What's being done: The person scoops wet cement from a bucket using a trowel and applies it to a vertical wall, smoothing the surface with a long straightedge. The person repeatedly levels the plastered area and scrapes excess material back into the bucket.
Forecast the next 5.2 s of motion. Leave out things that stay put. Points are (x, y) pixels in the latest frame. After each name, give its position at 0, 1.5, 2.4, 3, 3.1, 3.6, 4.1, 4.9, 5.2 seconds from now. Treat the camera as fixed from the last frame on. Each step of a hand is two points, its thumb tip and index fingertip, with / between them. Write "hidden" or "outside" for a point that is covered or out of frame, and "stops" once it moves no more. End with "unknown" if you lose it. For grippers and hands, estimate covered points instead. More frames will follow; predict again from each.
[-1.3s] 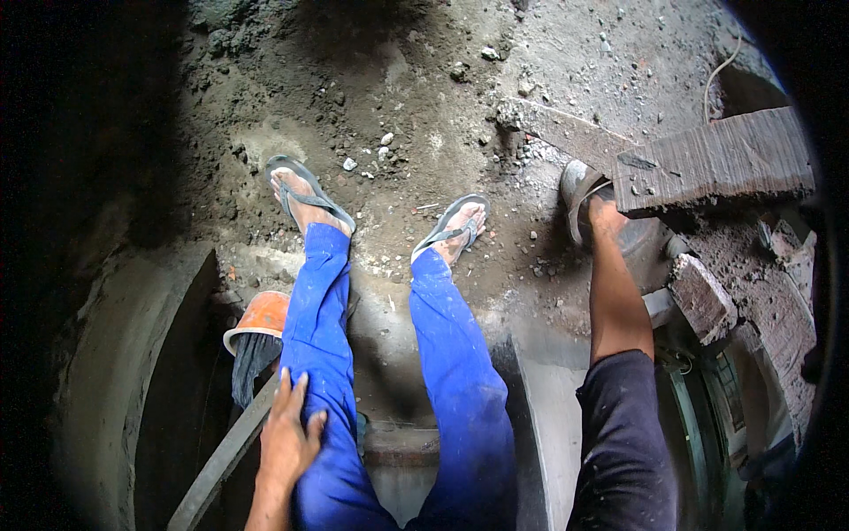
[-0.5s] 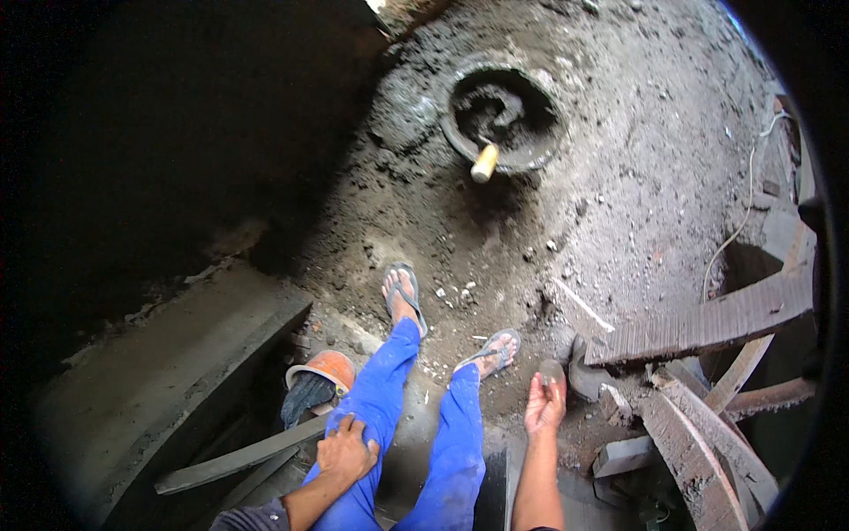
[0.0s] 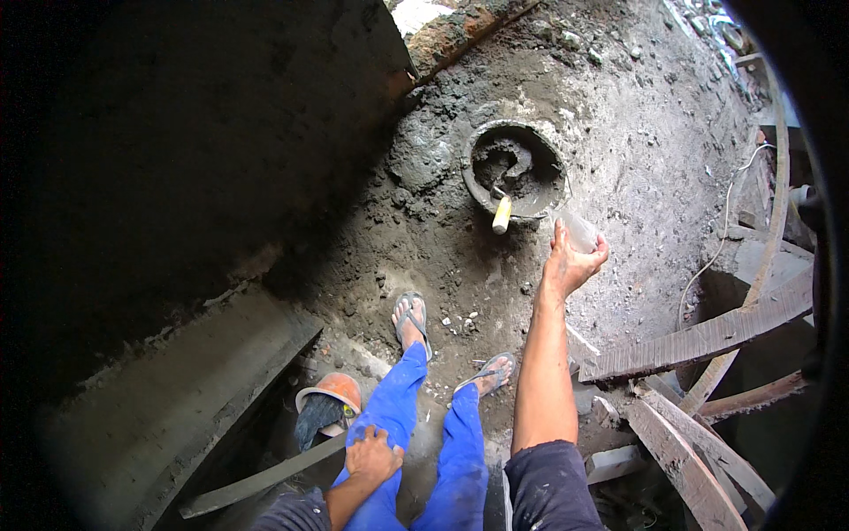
trowel with yellow handle: (504, 206) (506, 198) (525, 183) (537, 173) (535, 188) (526, 184) (531, 169) (490, 177) (519, 223)
black bucket of wet cement: (513, 170) (513, 170) (513, 170) (514, 177) (515, 176) (514, 177) (509, 184) (500, 200) (502, 202)
left hand: (397, 452)/(382, 438) (396, 426)/(379, 414) (457, 258)/(445, 245) (477, 206)/(464, 203) (478, 205)/(466, 203) (475, 212)/(463, 212) (482, 226)/(470, 228) (476, 244)/(464, 244) (473, 243)/(461, 245)
right hand: (561, 223)/(601, 237) (519, 194)/(503, 206) (545, 149)/(549, 156) (549, 185)/(556, 189) (541, 201)/(553, 206) (545, 210)/(524, 215) (548, 191)/(548, 189) (522, 193)/(527, 197) (526, 236)/(535, 248)

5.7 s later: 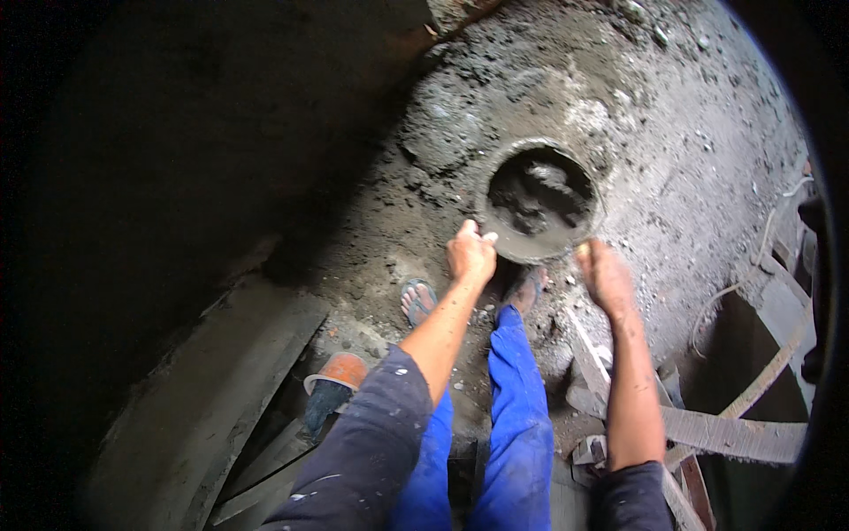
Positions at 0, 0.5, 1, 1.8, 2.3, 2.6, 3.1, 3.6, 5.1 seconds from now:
trowel with yellow handle: (578, 247) (560, 219) (571, 204) (537, 226) (562, 244) stops
left hand: (494, 236)/(478, 238) (498, 236)/(487, 233) (501, 230)/(487, 227) (499, 247)/(473, 213) (432, 420)/(418, 367) (434, 521)/(435, 458) (310, 513)/(320, 487) (359, 431)/(345, 397) unknown
right hand: (578, 248)/(588, 245) (572, 228)/(575, 233) (573, 212)/(576, 216) (539, 248)/(539, 247) (473, 430)/(507, 378) (452, 502)/(494, 442) outside/(503, 523) outside unknown

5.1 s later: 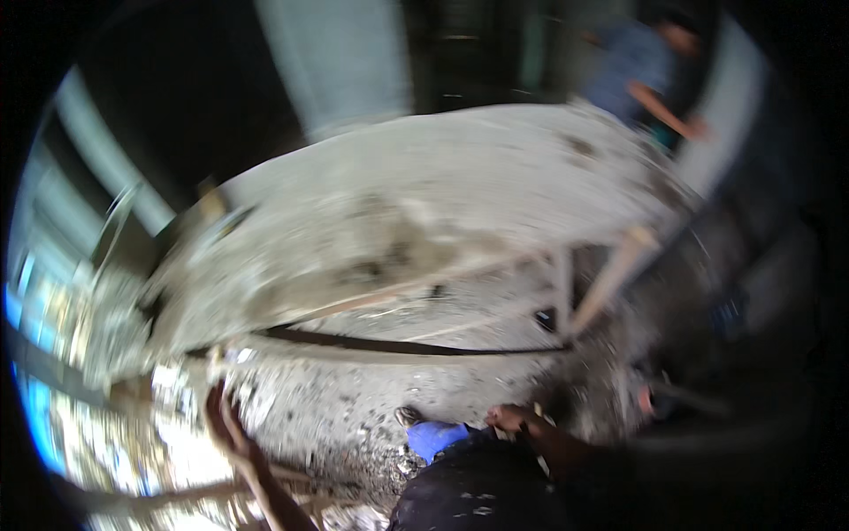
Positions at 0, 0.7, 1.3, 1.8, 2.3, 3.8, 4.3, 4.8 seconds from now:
hammer with wooden handle: (220, 202) (220, 202) (228, 195) (198, 136) (86, 155) hidden (255, 459) (277, 442)
light grey bucket with wire handle: (126, 238) (126, 238) (126, 238) (126, 238) (126, 238) (119, 443) (273, 471) (277, 450)
wooden plastering float: (134, 320) (134, 320) (79, 310) (61, 357) (65, 363) outside outside (279, 486)
left hand: (224, 409)/(215, 389) (125, 331)/(133, 294) (74, 306)/(62, 278) (40, 319)/(35, 305) (71, 372)/(69, 370) outside outside (275, 484)/(277, 491)
right hand: (479, 423)/(482, 424) (259, 259)/(261, 239) (237, 203)/(253, 198) (203, 164)/(213, 168) (130, 146)/(151, 137) (67, 411)/(76, 398) (263, 467)/(269, 464) (279, 449)/(279, 442)

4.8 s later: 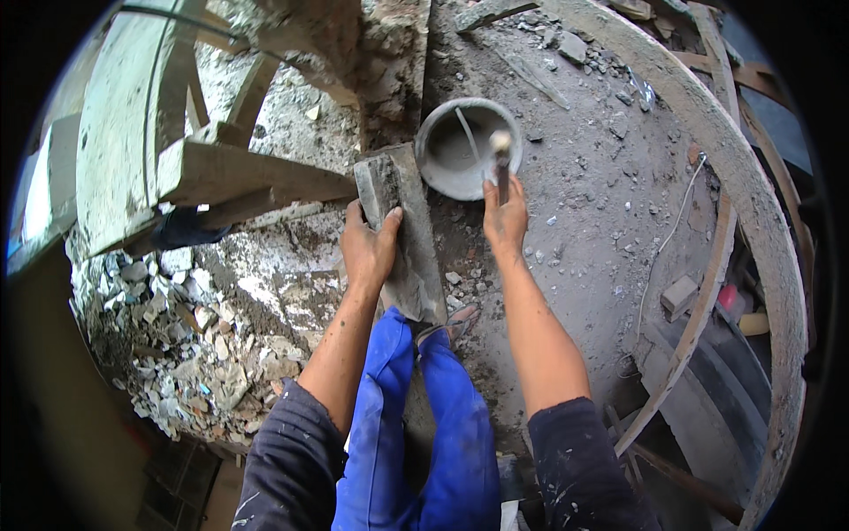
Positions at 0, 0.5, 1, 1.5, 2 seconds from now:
hammer with wooden handle: (501, 170) (474, 198) stops
light grey bucket with wire handle: (468, 149) (487, 158) stops
wooden plastering float: (402, 236) (440, 173) (449, 166) stops
left hand: (396, 212)/(370, 201) (439, 147)/(408, 137) (392, 378)/(365, 340) (257, 172)/(289, 77) unknown
right hand: (485, 178)/(498, 168) (464, 278)/(470, 263) (500, 476)/(492, 463) outside/(658, 518) unknown

